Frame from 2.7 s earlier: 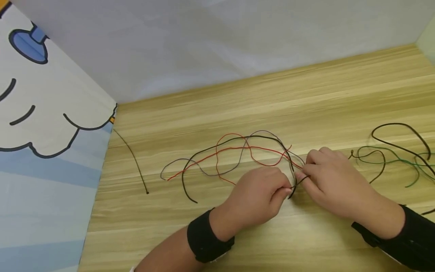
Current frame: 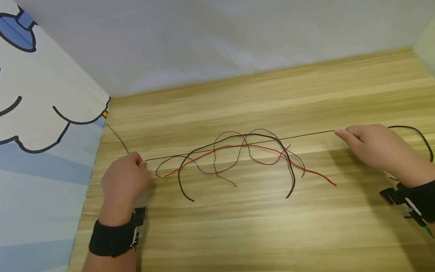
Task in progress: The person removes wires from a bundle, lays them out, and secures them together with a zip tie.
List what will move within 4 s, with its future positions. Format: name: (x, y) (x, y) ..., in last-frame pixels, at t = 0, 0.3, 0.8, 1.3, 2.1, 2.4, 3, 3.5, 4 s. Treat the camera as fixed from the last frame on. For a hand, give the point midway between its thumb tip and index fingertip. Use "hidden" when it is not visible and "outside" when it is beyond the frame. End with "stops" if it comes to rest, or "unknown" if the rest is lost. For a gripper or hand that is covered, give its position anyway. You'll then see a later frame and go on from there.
thin black wire: (241, 145) (238, 145) (244, 155) (238, 147) (233, 157) stops
thin green wire: hidden hidden hidden hidden hidden hidden (390, 160) (394, 182) (332, 160)
left hand: (145, 166) (138, 168) (143, 176) (146, 173) (153, 173) (157, 173) (167, 173) (189, 166) (222, 157)
right hand: (337, 139) (340, 137) (337, 129) (327, 135) (356, 138) (362, 146) (365, 136) (336, 148) (318, 161)

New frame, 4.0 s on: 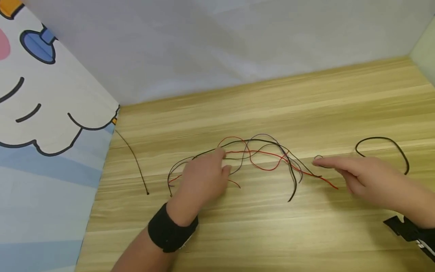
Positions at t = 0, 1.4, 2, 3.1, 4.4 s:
thin green wire: (326, 160) (325, 165) (348, 164) (245, 155) (239, 161)
left hand: (225, 161) (268, 177) (261, 174) (158, 161) (165, 159)
right hand: (317, 164) (324, 169) (296, 176) (327, 159) (355, 152)

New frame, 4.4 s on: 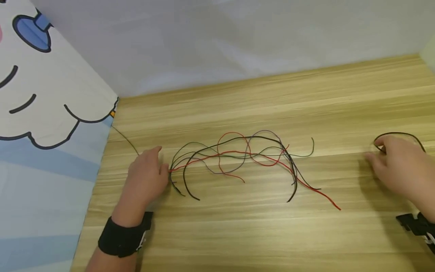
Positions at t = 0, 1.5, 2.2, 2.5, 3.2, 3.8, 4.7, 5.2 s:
thick black wire: (377, 141) (333, 160) (333, 159) (333, 159) (372, 140) (380, 147) (327, 166) (292, 157)
left hand: (166, 154) (212, 171) (215, 179) (214, 176) (226, 179) (274, 184) (256, 177) (208, 169)
right hand: (358, 148) (353, 177) (372, 191) (384, 178) (359, 197) (316, 198) (329, 171) (346, 159)

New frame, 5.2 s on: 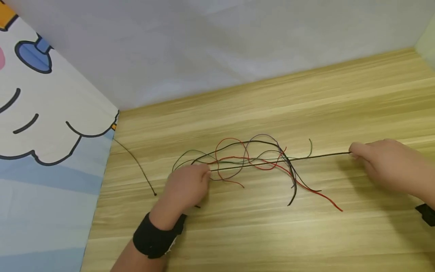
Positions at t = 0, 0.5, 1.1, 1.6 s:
thick black wire: (289, 159) (247, 152) (239, 149) (235, 157)
left hand: (207, 175) (161, 173) (159, 172) (159, 177)
right hand: (344, 158) (330, 145) (316, 142) (308, 148)

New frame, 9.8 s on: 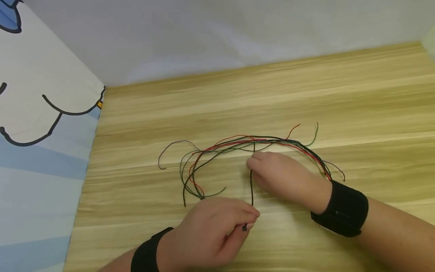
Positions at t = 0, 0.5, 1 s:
black zip tie: (251, 184) (252, 161) (255, 151)
left hand: (245, 216) (245, 196) (250, 189)
right hand: (251, 169) (256, 147) (257, 127)

